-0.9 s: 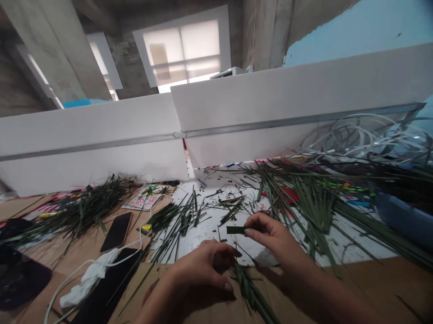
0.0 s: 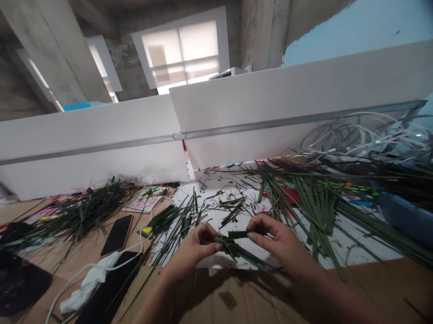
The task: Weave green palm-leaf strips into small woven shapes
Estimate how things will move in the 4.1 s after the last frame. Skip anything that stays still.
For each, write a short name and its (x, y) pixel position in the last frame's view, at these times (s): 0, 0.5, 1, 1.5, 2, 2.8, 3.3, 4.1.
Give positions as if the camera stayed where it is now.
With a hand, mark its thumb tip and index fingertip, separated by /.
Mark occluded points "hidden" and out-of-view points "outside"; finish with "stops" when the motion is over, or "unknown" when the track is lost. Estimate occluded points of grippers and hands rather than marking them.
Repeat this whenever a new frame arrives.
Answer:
left hand: (227, 246)/(220, 240) (227, 239)/(222, 232) (232, 243)/(225, 234) (232, 248)/(225, 235) (236, 247)/(228, 237) (238, 249)/(230, 239) (243, 252)/(234, 241) (241, 249)/(231, 238)
right hand: (249, 233)/(250, 232) (248, 239)/(239, 239) (246, 246)/(233, 242) (246, 245)/(234, 242) (246, 245)/(233, 245) (243, 248)/(234, 247) (244, 248)/(238, 248) (243, 243)/(237, 246)

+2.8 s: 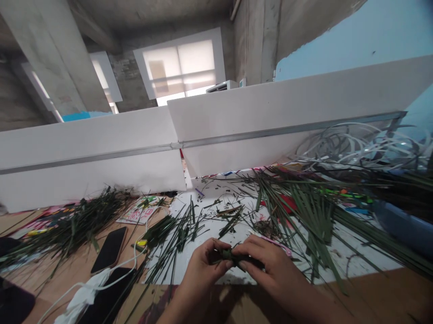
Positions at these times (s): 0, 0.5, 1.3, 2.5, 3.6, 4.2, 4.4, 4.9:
left hand: (236, 263)/(228, 252) (241, 266)/(232, 254) (239, 263)/(229, 250) (235, 261)/(232, 250) (239, 263)/(238, 253) stops
right hand: (242, 261)/(233, 261) (243, 262)/(236, 261) (241, 256)/(235, 260) (244, 251)/(241, 251) (251, 253)/(247, 257) (245, 255)/(243, 256) (246, 254)/(240, 256) (245, 251)/(239, 258)

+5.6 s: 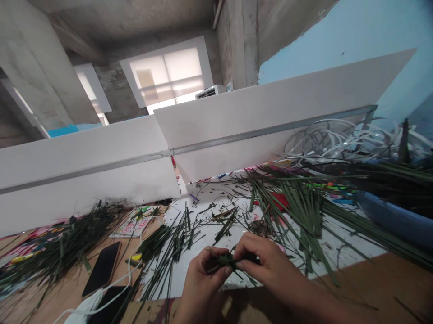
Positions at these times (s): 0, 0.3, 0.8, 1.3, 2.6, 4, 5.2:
woven palm-leaf figure with loose strip ends: (228, 261) (227, 264) (229, 255) (227, 257) (227, 256) (226, 259) (226, 250)
left hand: (234, 270)/(226, 255) (236, 270)/(229, 259) (230, 261)/(222, 245) (234, 263)/(223, 250) (233, 262)/(221, 251) (234, 267)/(225, 254) (225, 257)/(216, 248)
right hand: (239, 262)/(237, 265) (238, 262)/(237, 268) (242, 257)/(236, 257) (240, 255)/(240, 261) (241, 255)/(235, 257) (240, 259)/(240, 266) (244, 244)/(237, 241)

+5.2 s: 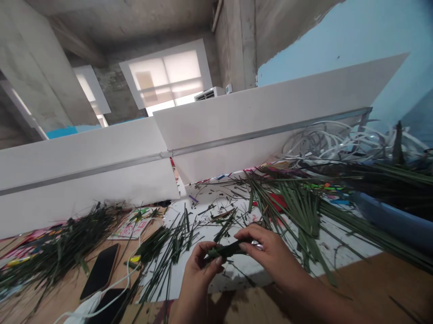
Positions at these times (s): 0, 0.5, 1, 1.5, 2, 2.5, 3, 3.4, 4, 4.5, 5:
woven palm-leaf figure with loose strip ends: (225, 251) (225, 251) (224, 248) (219, 248) (221, 254) (223, 257) (223, 257) (223, 261) stops
left hand: (224, 258)/(215, 249) (222, 257)/(214, 246) (211, 248)/(204, 231) (211, 253)/(208, 239) (220, 262)/(217, 246) (225, 264)/(222, 247) (224, 262)/(223, 251) (224, 269)/(224, 256) (227, 269)/(224, 256) (226, 269)/(223, 256) (230, 269)/(227, 251)
right hand: (243, 245)/(236, 242) (243, 250)/(235, 244) (234, 267)/(233, 265) (232, 265)/(231, 264) (236, 247)/(232, 240) (237, 254)/(236, 254) (246, 257)/(232, 254) (243, 256)/(234, 258) (243, 262)/(237, 270) (240, 256)/(234, 252) (237, 257)/(237, 260)

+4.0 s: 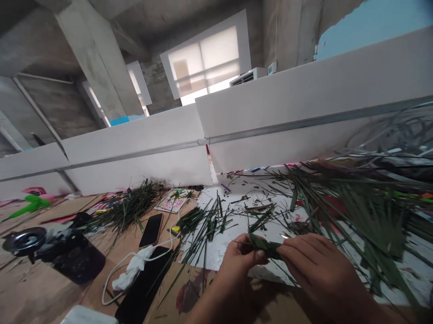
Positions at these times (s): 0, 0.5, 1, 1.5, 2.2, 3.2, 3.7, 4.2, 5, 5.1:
left hand: (270, 256)/(265, 244) (269, 255)/(263, 243) (272, 256)/(267, 239) (278, 259)/(273, 239) (279, 257)/(265, 237) (283, 256)/(275, 247) (271, 249)/(263, 235) (276, 253)/(266, 238) (272, 247)/(263, 234) (272, 248)/(263, 234)
right hand: (289, 253)/(281, 259) (285, 247)/(278, 242) (280, 247)/(280, 250) (279, 249)/(281, 251) (284, 249)/(281, 254) (285, 250)/(277, 252) (283, 245)/(279, 245) (284, 246)/(285, 254) (283, 242)/(282, 246) (284, 242)/(284, 249)

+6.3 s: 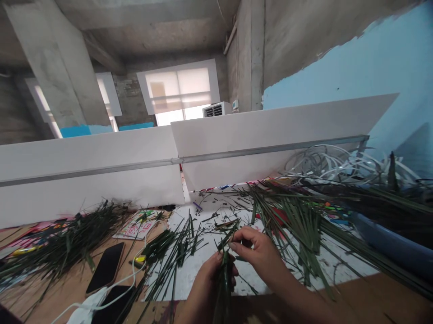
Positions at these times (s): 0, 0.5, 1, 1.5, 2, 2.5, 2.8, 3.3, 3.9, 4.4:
woven palm-leaf figure with loose strip ends: (226, 268) (234, 274) (238, 268) (230, 258) (227, 258) (229, 262) (228, 262) (230, 258) stops
left hand: (227, 253)/(232, 262) (228, 256)/(237, 266) (228, 256)/(228, 251) (232, 266)/(224, 253) (232, 263)/(221, 254) (241, 270)/(229, 259) (245, 271)/(232, 259) (239, 264)/(235, 258) (237, 262)/(231, 258) (229, 257)/(225, 252)
right hand: (231, 243)/(232, 249) (234, 237)/(237, 243) (241, 243)/(240, 245) (242, 261)/(244, 265) (243, 268)/(245, 273) (238, 265)/(237, 264) (239, 267)/(241, 268) (241, 263)/(245, 268) (242, 263)/(244, 269) (240, 261)/(238, 255)

